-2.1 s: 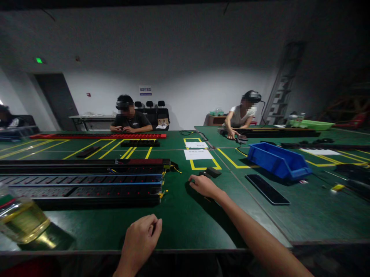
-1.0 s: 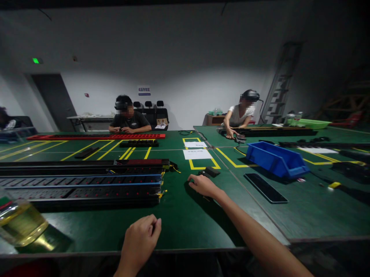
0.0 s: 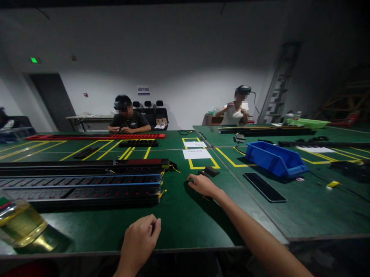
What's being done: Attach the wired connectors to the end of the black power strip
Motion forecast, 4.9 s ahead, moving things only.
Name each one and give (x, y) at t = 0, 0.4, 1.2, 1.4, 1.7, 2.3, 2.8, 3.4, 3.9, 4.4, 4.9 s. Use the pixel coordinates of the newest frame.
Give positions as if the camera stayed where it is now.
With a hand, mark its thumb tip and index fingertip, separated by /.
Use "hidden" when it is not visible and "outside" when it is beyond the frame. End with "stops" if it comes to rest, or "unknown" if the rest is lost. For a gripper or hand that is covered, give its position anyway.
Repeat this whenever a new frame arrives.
black plastic end cap with wire: (173, 165) (173, 165) (173, 165) (173, 165) (173, 165) (173, 165) (179, 164) (185, 163) stops
short yellow wire connector: (177, 171) (177, 171) (177, 171) (177, 171) (177, 171) (177, 171) (177, 171) (172, 169) (179, 165) (212, 180) (213, 182)
right hand: (190, 183)/(188, 181) (190, 183)/(188, 181) (190, 183)/(188, 181) (190, 183)/(188, 181) (190, 183)/(188, 181) (179, 169)/(180, 168) (186, 161)/(186, 163) (173, 170)/(174, 172) (180, 167)/(181, 171) (214, 179)/(215, 182) (216, 173)/(218, 179)

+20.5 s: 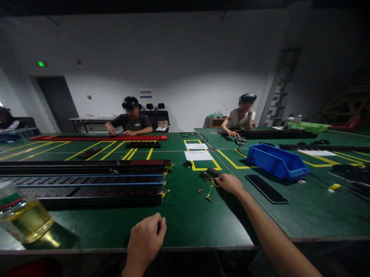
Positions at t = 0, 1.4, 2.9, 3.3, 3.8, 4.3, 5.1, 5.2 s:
small black plastic module: (205, 176) (205, 176) (205, 176) (205, 176) (205, 176) (204, 175) (205, 169) (207, 167)
right hand: (216, 178)/(219, 184) (216, 178)/(219, 184) (216, 178)/(220, 184) (216, 178)/(220, 184) (216, 178)/(219, 184) (205, 178)/(207, 182) (207, 167)/(209, 173) (207, 166)/(209, 170)

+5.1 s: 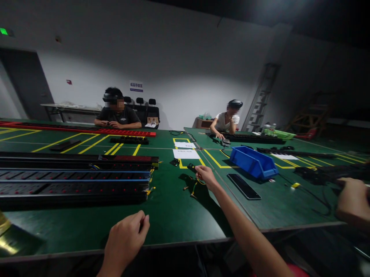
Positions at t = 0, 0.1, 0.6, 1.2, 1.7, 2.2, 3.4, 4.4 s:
small brass terminal connector: (186, 188) (186, 188) (186, 188) (186, 188) (186, 188) (186, 185) (154, 182) (151, 186)
left hand: (145, 217)/(140, 230) (145, 217)/(140, 231) (145, 217)/(140, 230) (145, 217)/(140, 230) (145, 217)/(140, 230) (145, 217)/(140, 230) (152, 180)/(153, 182) (147, 181)/(146, 185)
right hand: (194, 166)/(195, 171) (194, 164)/(196, 169) (192, 170)/(194, 169) (196, 168)/(196, 170) (195, 171)/(194, 173) (186, 182)/(186, 182) (153, 181)/(155, 184) (155, 188)/(154, 188)

